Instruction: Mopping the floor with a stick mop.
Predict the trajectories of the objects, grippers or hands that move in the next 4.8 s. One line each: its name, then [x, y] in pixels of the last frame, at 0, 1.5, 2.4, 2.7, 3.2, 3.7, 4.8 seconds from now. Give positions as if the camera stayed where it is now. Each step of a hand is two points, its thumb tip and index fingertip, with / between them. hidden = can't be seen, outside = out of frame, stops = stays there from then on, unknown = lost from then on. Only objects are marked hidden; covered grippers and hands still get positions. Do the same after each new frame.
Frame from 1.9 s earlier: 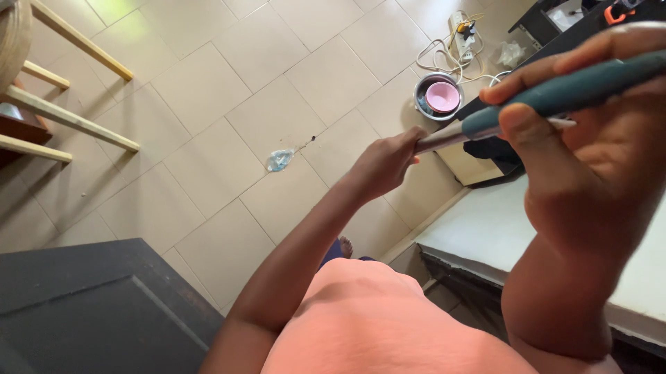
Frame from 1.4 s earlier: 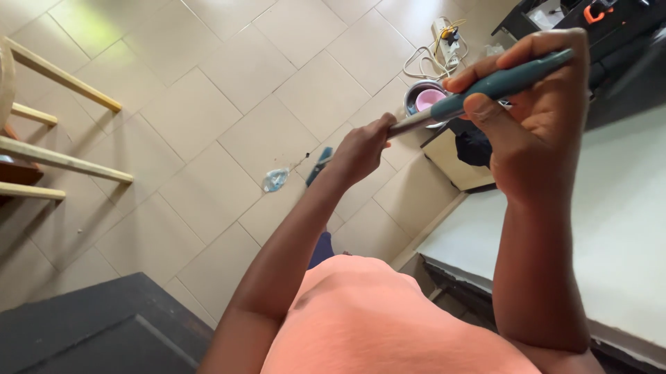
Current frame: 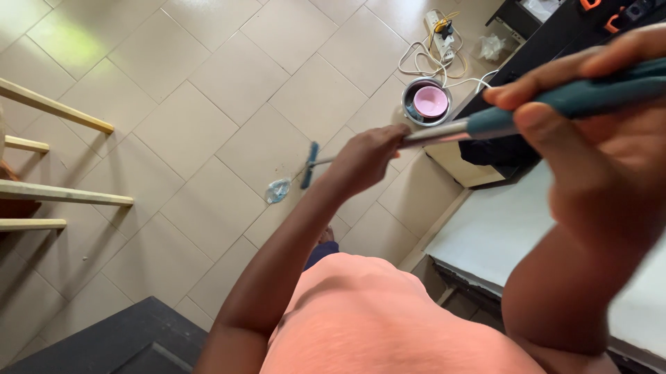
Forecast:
stick mop with teal handle: [435, 134] [382, 116] [432, 142] [467, 143] [531, 148] [531, 123] [550, 90]
left hand: [393, 151]/[407, 132] [357, 132]/[365, 123] [398, 160]/[410, 145] [418, 157]/[435, 141] [493, 173]/[499, 158] [471, 146]/[486, 129] [482, 118]/[495, 98]
right hand: [532, 108]/[579, 79] [424, 94]/[476, 74] [494, 125]/[542, 103] [566, 126]/[632, 104] [594, 113]/outside [642, 84]/outside outside

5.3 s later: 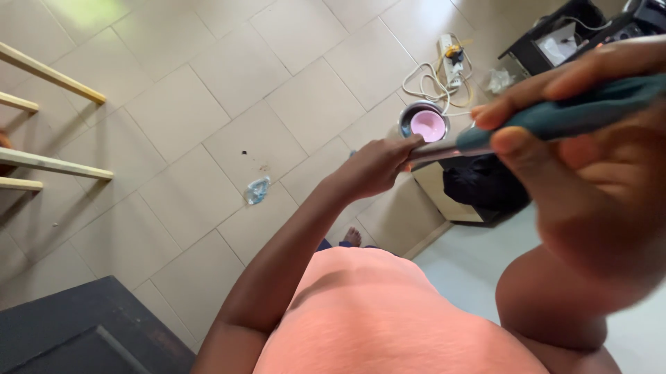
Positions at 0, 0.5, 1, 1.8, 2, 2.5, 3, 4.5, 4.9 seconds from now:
stick mop with teal handle: [437, 151] [352, 122] [338, 129] [312, 95] [311, 89] [338, 86] [351, 146] [309, 218] [300, 218]
crumpled blue plastic wrapper: [257, 190] [257, 190] [257, 190] [257, 190] [257, 190] [257, 190] [253, 218] [236, 227] [236, 227]
left hand: [405, 166]/[421, 149] [334, 139]/[338, 134] [338, 146]/[344, 130] [310, 114]/[307, 101] [307, 111]/[306, 98] [322, 116]/[318, 101] [324, 159]/[323, 146] [288, 201]/[284, 197] [294, 207]/[286, 200]
right hand: [509, 129]/[551, 98] [375, 92]/[426, 68] [371, 99]/[391, 73] [325, 72]/[376, 48] [331, 63]/[378, 11] [380, 53]/outside [411, 145]/[446, 91] [328, 308]/[339, 288] [315, 273]/[316, 242]

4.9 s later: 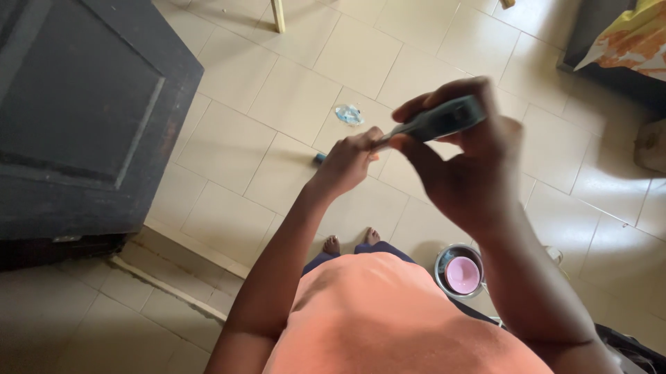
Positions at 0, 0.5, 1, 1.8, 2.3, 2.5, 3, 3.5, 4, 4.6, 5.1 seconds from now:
stick mop with teal handle: [391, 138] [405, 134] [406, 138] [401, 130] [360, 133] [359, 135] [349, 129] [286, 141] [273, 124] [302, 69] [313, 39]
left hand: [375, 152]/[379, 141] [383, 141]/[386, 134] [382, 161]/[389, 150] [376, 153]/[379, 143] [347, 149]/[350, 137] [352, 149]/[351, 136] [333, 156]/[335, 144] [297, 149]/[293, 141] [292, 133]/[296, 122] [308, 95]/[307, 81] [318, 83]/[307, 57]
right hand: [392, 133]/[431, 105] [401, 144]/[442, 121] [431, 95]/[482, 69] [442, 97]/[506, 51] [348, 133]/[379, 106] [338, 143]/[370, 115] [371, 91]/[422, 44] [250, 125]/[276, 93] [229, 134]/[239, 96] [275, 77]/[268, 66] [304, 38]/[306, 23]

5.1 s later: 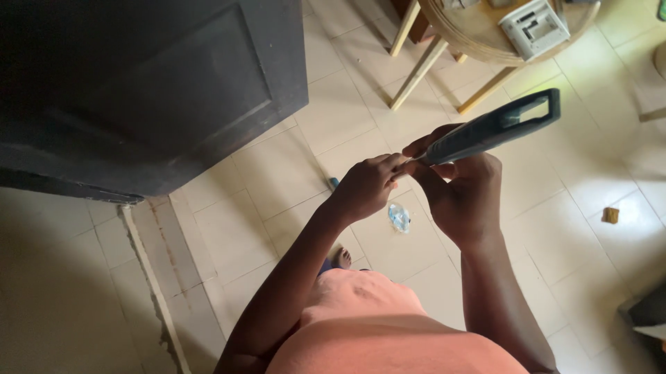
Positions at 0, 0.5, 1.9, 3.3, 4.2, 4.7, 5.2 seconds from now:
stick mop with teal handle: [418, 159] [394, 162] [340, 65] [421, 110] [415, 131] [397, 129] [390, 120]
dark panelled door: [151, 88] [151, 88] [64, 102] [159, 86] [163, 108] [164, 94] [195, 86]
left hand: [397, 183]/[404, 159] [377, 176]/[391, 151] [310, 0]/outside [343, 26]/outside [325, 82]/[305, 54] [313, 97]/[283, 77] [319, 110]/[244, 73]
right hand: [412, 163]/[421, 158] [396, 148]/[406, 138] [331, 20]/outside [422, 69]/[438, 40] [421, 65]/[439, 60] [402, 68]/[422, 50] [385, 65]/[404, 53]

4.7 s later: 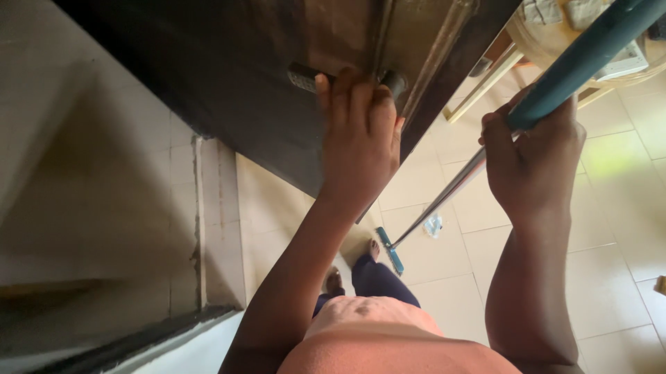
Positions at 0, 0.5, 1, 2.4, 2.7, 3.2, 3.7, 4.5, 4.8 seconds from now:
stick mop with teal handle: [477, 162] [470, 154] [468, 158] [461, 162] [464, 164] [470, 180] [505, 202] [628, 269] outside
dark panelled door: [291, 83] [341, 81] [354, 116] [264, 146] [249, 141] [235, 165] stops
left hand: [404, 118]/[389, 95] [419, 127]/[365, 83] [466, 137]/[461, 102] [322, 113]/[277, 80] [271, 111]/[207, 84] [447, 172]/[429, 112] [496, 219]/[489, 217] [588, 276]/[623, 259] [647, 320]/outside
right hand: [497, 111]/[521, 101] [479, 106]/[499, 100] [473, 119]/[487, 106] [459, 126]/[480, 106] [461, 127]/[484, 109] [466, 145]/[492, 129] [507, 183]/[535, 177] [614, 274]/[641, 253] [661, 307]/outside

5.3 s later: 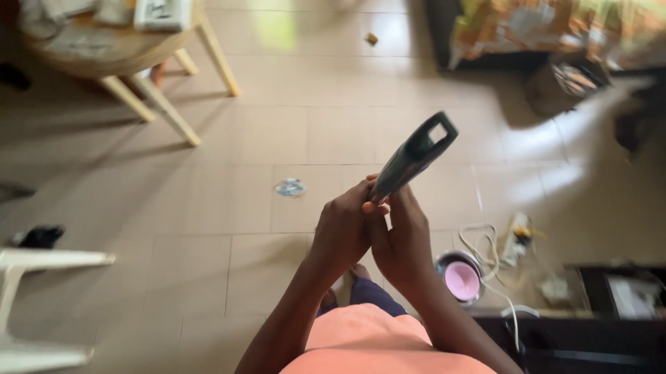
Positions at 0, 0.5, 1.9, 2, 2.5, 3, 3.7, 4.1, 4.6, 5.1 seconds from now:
stick mop with teal handle: [379, 194] [399, 187] [453, 208] [453, 207] [452, 203] [442, 201] [439, 202] [438, 202] [436, 204] [434, 208]
left hand: [380, 205]/[383, 186] [397, 205]/[401, 190] [442, 228]/[449, 213] [443, 227]/[450, 212] [441, 223]/[455, 205] [434, 218]/[441, 206] [431, 219]/[438, 208] [432, 218]/[435, 210] [427, 217]/[435, 208] [427, 222]/[441, 203]
right hand: [370, 201]/[373, 182] [384, 190]/[396, 174] [437, 210]/[449, 195] [437, 210]/[448, 196] [436, 204]/[449, 191] [427, 200]/[440, 189] [424, 201]/[437, 192] [423, 201]/[435, 192] [421, 204]/[433, 191] [421, 211]/[430, 196]

